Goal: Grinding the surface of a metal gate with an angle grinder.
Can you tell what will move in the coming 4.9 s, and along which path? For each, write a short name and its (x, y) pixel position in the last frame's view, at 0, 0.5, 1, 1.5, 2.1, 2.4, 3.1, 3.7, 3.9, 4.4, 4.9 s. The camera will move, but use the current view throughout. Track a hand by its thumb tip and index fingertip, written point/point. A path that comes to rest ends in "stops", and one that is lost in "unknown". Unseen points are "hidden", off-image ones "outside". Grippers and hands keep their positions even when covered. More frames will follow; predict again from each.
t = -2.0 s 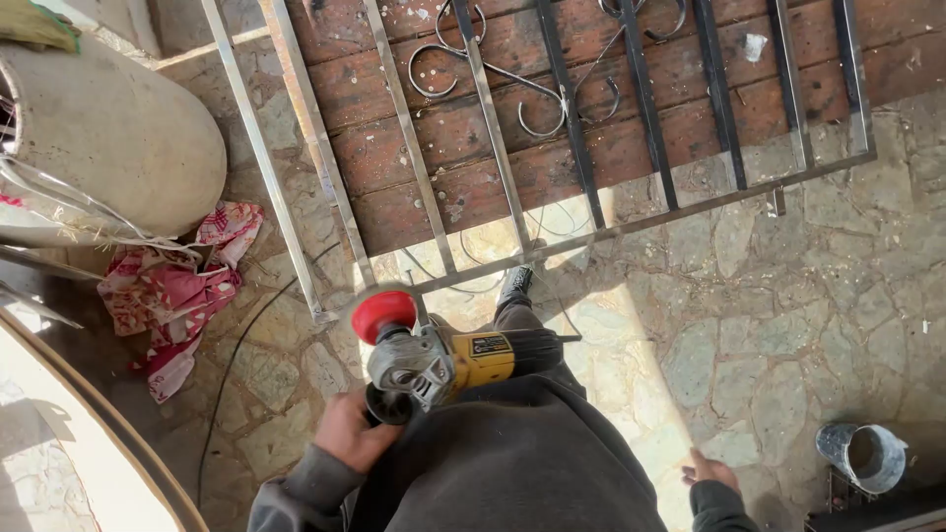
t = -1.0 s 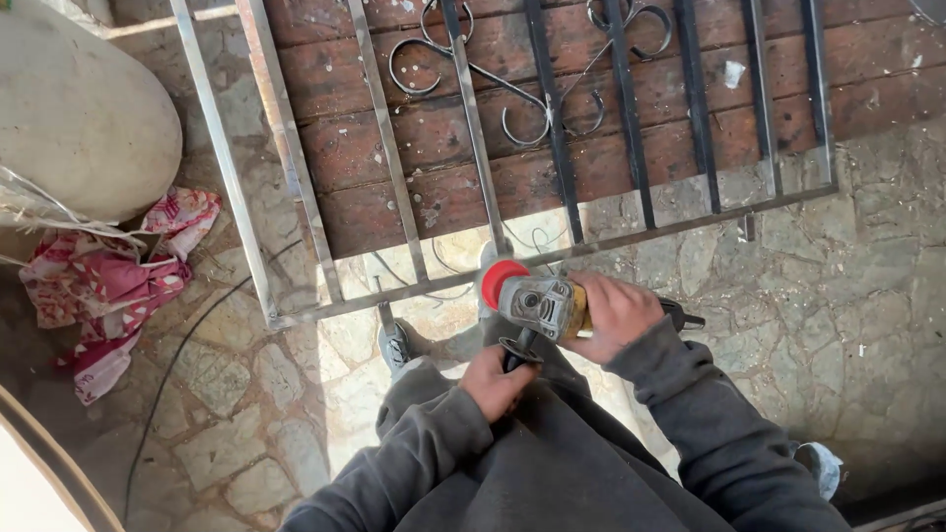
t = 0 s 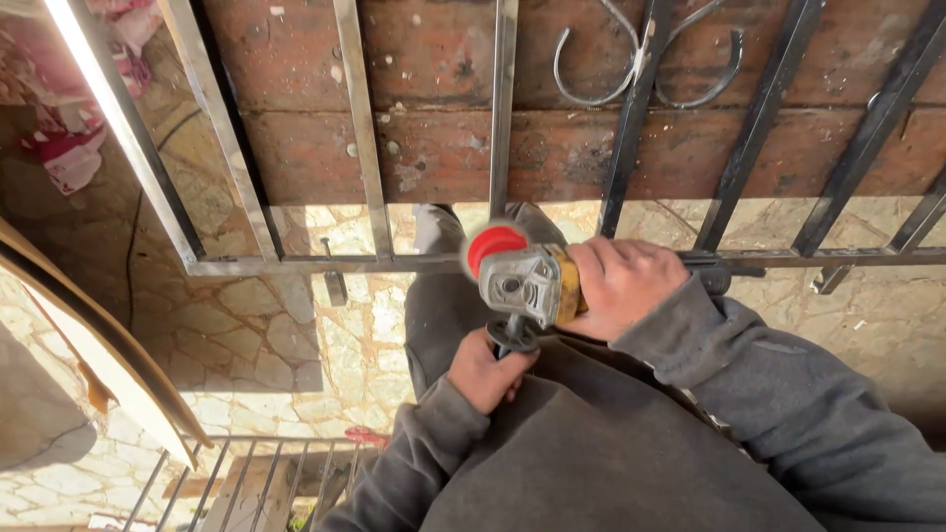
yellow angle grinder with red wire cup brush: (541, 284) (556, 325) (626, 450) (770, 430) (668, 285) (660, 292) (669, 285) (676, 274) (677, 273) (697, 246) (694, 252)
left hand: (533, 351)/(527, 362) (533, 393)/(530, 396) (516, 503)/(511, 458) (645, 473)/(614, 434) (653, 348)/(648, 328) (641, 350)/(637, 328) (643, 348)/(641, 325) (652, 335)/(651, 316) (645, 338)/(648, 322) (644, 312)/(646, 295) (651, 323)/(652, 310)
right hand: (556, 311)/(578, 249) (563, 366)/(595, 290) (584, 473)/(689, 439) (705, 420)/(866, 415) (679, 312)/(699, 239) (670, 295)/(697, 229) (678, 293)/(707, 226) (683, 284)/(714, 216) (686, 282)/(718, 214) (684, 268)/(734, 191) (696, 262)/(734, 189)

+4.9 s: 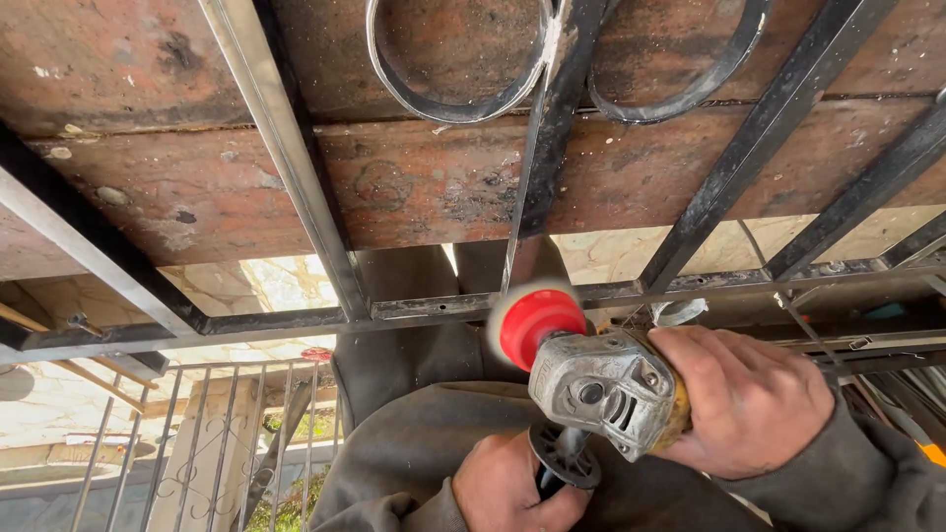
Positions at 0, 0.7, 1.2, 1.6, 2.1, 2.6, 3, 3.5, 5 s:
yellow angle grinder with red wire cup brush: (624, 393) (649, 381) (684, 339) (698, 313) (640, 353) (647, 352) (679, 313) (695, 289) (747, 231)
left hand: (574, 490)/(577, 466) (590, 478)/(595, 443) (594, 449)/(592, 415) (600, 432)/(604, 387) (561, 457)/(563, 430) (563, 464)/(558, 444) (580, 431)/(572, 400) (591, 420)/(595, 385) (632, 379)/(655, 330)
right hand: (626, 412)/(669, 321) (647, 383)/(702, 301) (656, 336)/(735, 262) (657, 317)/(750, 240) (632, 346)/(703, 268) (642, 361)/(708, 274) (652, 322)/(725, 238) (675, 297)/(789, 188) (704, 284)/(867, 128)

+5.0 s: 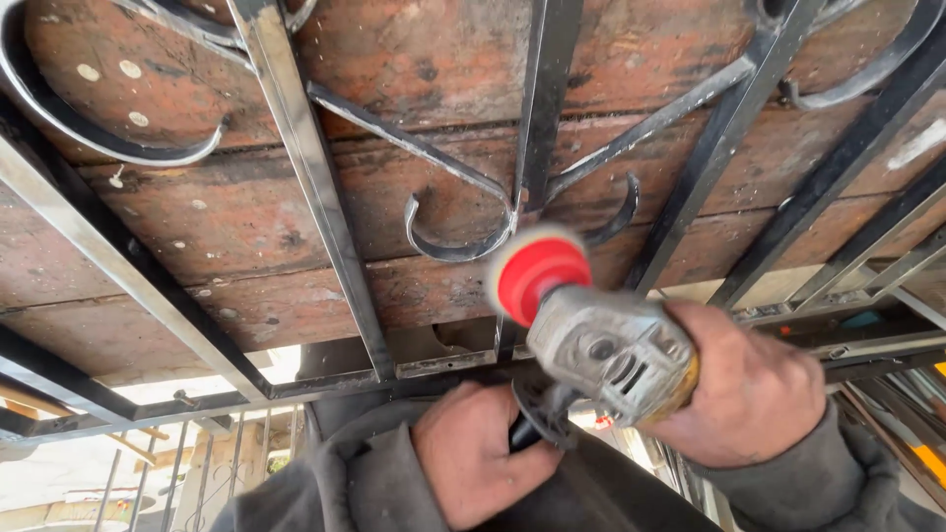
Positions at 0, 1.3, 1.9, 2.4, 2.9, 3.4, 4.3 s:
yellow angle grinder with red wire cup brush: (624, 358) (618, 368) (611, 369) (599, 357) (590, 381) (569, 396) (578, 318)
left hand: (554, 453)/(572, 418) (578, 456)/(588, 428) (566, 456)/(576, 426) (544, 444)/(541, 425) (516, 468)/(526, 453) (504, 483)/(497, 490) (398, 431)/(427, 363)
right hand: (605, 386)/(683, 304) (622, 378)/(669, 296) (611, 382)/(655, 309) (592, 376)/(647, 304) (582, 389)/(638, 333) (555, 420)/(617, 351) (546, 371)/(654, 283)

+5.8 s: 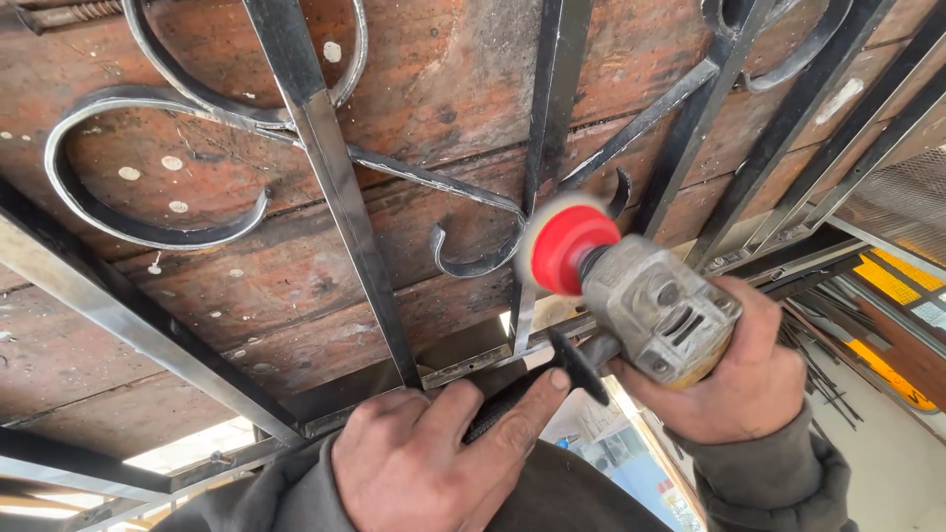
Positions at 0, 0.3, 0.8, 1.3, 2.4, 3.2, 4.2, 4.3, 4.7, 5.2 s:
yellow angle grinder with red wire cup brush: (668, 310) (671, 302) (708, 272) (706, 268) (769, 140) (773, 146) (713, 81) (696, 132) (722, 56) (707, 174)
left hand: (503, 435)/(559, 376) (506, 438)/(563, 374) (504, 447)/(575, 368) (502, 438)/(576, 362) (530, 391)/(591, 275) (519, 374)/(598, 271) (557, 407)/(602, 310) (556, 396)/(610, 317) (589, 387)/(631, 296) (572, 427)/(616, 366)
right hand: (615, 359)/(724, 282) (619, 358)/(724, 271) (642, 324)/(765, 235) (647, 319)/(768, 237) (651, 225)/(842, 137) (673, 212)/(824, 102) (670, 133)/outside (676, 176)/outside (683, 130)/outside (688, 210)/(799, 35)

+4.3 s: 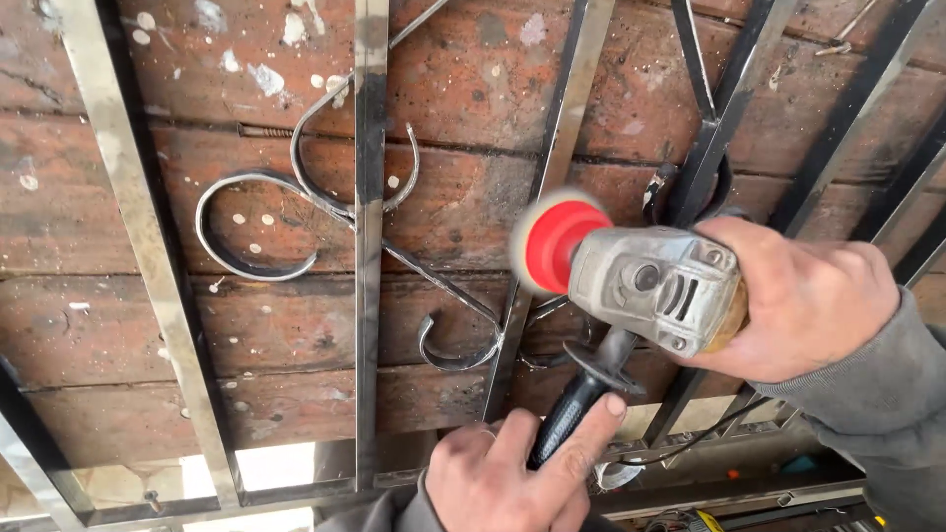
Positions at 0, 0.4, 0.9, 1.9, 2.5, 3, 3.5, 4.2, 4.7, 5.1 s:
yellow angle grinder with red wire cup brush: (668, 290) (681, 252) (675, 315) (668, 364) (682, 369) (628, 421) (684, 329) (681, 325) (671, 360) (666, 347)
left hand: (566, 464)/(612, 392) (592, 455)/(625, 377) (575, 495)/(613, 428) outside outside outside outside outside outside outside
right hand: (659, 317)/(707, 221) (665, 290)/(733, 190) (667, 341)/(722, 249) (647, 380)/(688, 299) (658, 399)/(697, 306) (633, 446)/(637, 359) (646, 347)/(680, 275) (653, 354)/(706, 263) (621, 383)/(682, 301) (650, 428)/(667, 351)

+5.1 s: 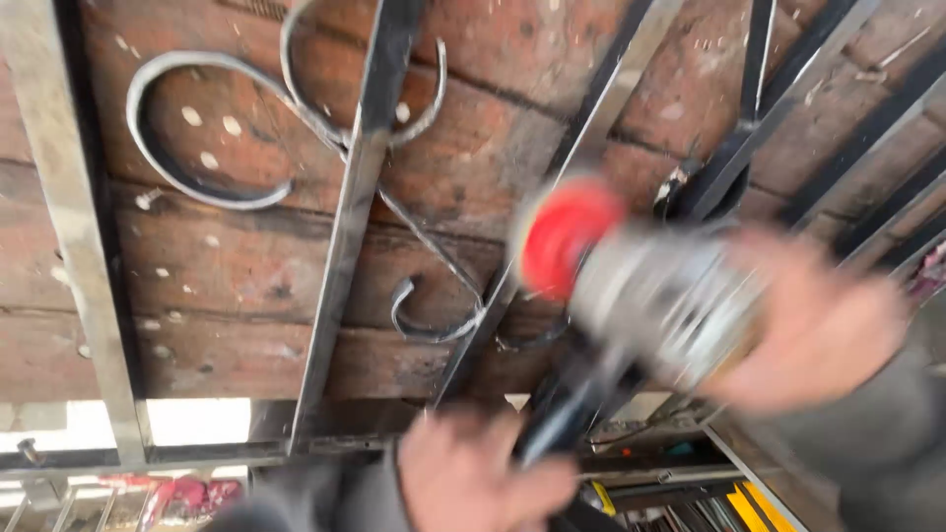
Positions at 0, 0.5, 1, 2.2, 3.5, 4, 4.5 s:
yellow angle grinder with red wire cup brush: (673, 303) (634, 367) (666, 308) (682, 293) (653, 328) (872, 119) (660, 255)
left hand: (520, 499)/(532, 479) (512, 513)/(543, 511) (527, 470)/(556, 468) (522, 488)/(548, 480) (476, 501)/(497, 491) (582, 227)/(710, 121) (485, 315)/(559, 279)
right hand: (633, 383)/(668, 308) (637, 370)/(683, 310) (653, 318)/(718, 243) (659, 332)/(740, 237) (621, 366)/(694, 296) (784, 157)/outside (598, 290)/(701, 256)

